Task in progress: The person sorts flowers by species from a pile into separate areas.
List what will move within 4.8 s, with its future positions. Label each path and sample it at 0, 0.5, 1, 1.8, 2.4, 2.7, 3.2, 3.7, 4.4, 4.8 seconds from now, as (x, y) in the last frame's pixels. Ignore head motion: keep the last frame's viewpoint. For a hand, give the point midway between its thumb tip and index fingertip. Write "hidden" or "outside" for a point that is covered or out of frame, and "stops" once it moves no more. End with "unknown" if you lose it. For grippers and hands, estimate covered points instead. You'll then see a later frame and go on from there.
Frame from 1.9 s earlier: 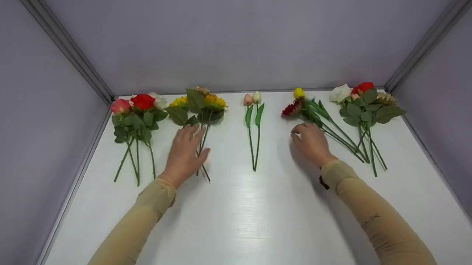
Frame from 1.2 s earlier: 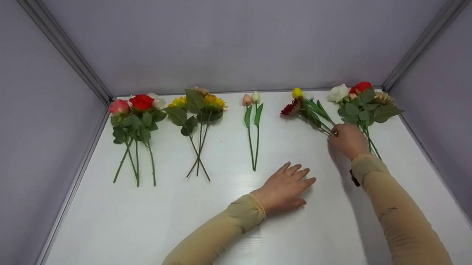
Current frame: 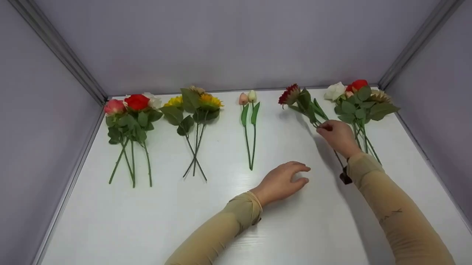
dark red sunflower: (305, 109) (293, 109) (274, 112) (258, 116) (185, 116) (184, 124) (190, 123) (188, 127) stops
left hand: (307, 173) (285, 160) (270, 165) (255, 164) (187, 157) (182, 160) (187, 157) (189, 153) (231, 145) (291, 181)
right hand: (316, 129) (290, 129) (269, 135) (255, 139) (222, 148) (213, 149) (219, 150) (237, 142) (306, 121) (337, 126)

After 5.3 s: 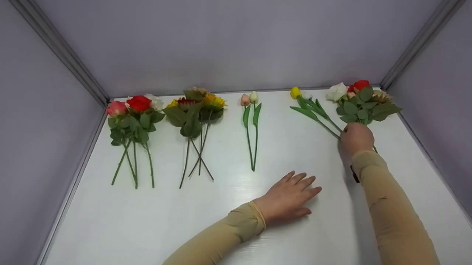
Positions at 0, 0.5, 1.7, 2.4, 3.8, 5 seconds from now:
blue and white tulip: (324, 117) (325, 117) (251, 125) (249, 126) (243, 127) (246, 126)
left hand: (315, 198) (312, 197) (257, 134) (255, 136) (246, 133) (299, 162)
right hand: (343, 133) (348, 138) (262, 158) (256, 169) (272, 157) (337, 136)

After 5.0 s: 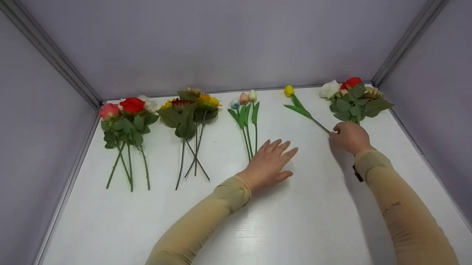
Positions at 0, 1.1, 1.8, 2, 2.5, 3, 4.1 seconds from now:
yellow tulip: (312, 119) (302, 122) (255, 136) (251, 136) (251, 136) (247, 131) (247, 130)
left hand: (294, 159) (295, 155) (256, 137) (254, 139) (252, 139) (248, 136) (246, 132)
right hand: (331, 133) (318, 144) (270, 176) (264, 177) (256, 171) (259, 160) (270, 150)

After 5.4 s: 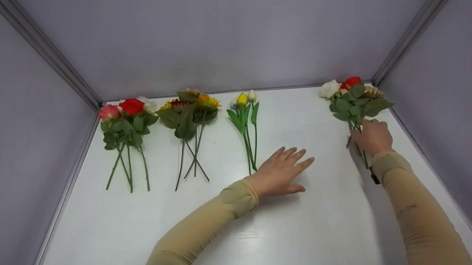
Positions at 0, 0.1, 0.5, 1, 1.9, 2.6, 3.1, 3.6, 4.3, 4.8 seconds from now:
white rose: (344, 113) (344, 113) (344, 113) (344, 113) (273, 118) (244, 124) (246, 126) (247, 123) (132, 124) (118, 140)
left hand: (309, 172) (315, 181) (324, 196) (321, 193) (260, 132) (250, 139) (251, 141) (251, 145) (144, 139) (124, 150)
right hand: (355, 128) (359, 131) (363, 140) (361, 140) (276, 158) (252, 168) (251, 167) (248, 166) (213, 161) unknown

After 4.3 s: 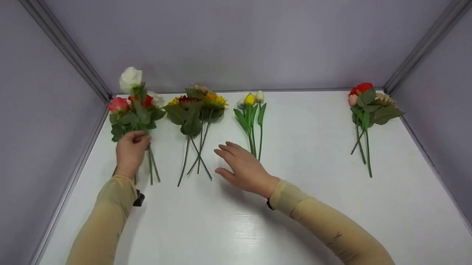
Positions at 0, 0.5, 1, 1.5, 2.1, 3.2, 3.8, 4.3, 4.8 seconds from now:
white rose: (139, 118) (125, 132) stops
red rose: (365, 115) (365, 115) (365, 115) (365, 115) (365, 115) (364, 116) (365, 116) (305, 116) (258, 129)
left hand: (151, 133) (131, 143) (139, 145) (141, 130) (257, 159) unknown

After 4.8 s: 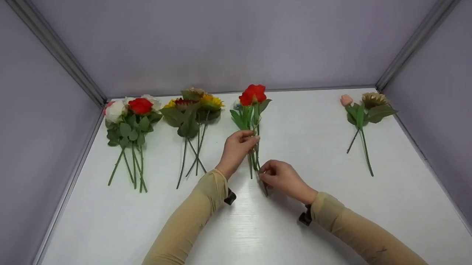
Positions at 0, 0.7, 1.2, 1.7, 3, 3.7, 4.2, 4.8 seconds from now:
red rose: (255, 129) (250, 131) (250, 131) (155, 118) (129, 130) stops
left hand: (258, 133) (253, 138) (250, 147) (162, 134) (130, 137) (235, 144) (299, 183) (309, 193)
right hand: (261, 174) (254, 175) (250, 175) (214, 168) (211, 166) (312, 121) (365, 131) (361, 139)

